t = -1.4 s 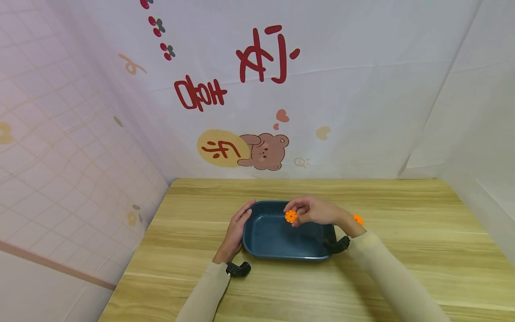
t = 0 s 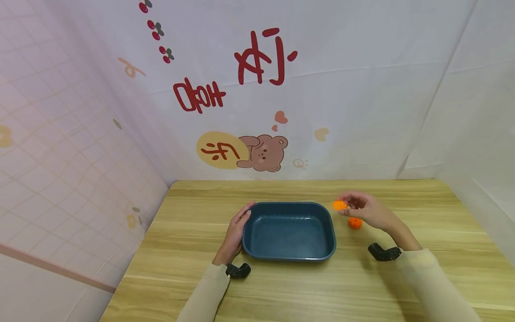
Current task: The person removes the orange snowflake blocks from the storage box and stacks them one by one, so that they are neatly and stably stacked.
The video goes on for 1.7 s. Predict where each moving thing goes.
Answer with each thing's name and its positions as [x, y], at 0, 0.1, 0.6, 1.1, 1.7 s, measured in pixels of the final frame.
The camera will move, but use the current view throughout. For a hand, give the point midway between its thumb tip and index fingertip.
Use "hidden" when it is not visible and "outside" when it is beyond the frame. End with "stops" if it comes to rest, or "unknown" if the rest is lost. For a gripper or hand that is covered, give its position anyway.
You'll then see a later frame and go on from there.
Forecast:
orange snowflake block: [340, 206] [345, 206] [357, 212] [356, 217] [355, 218]
right hand: [342, 208] [347, 209] [359, 215] [357, 219] [357, 221]

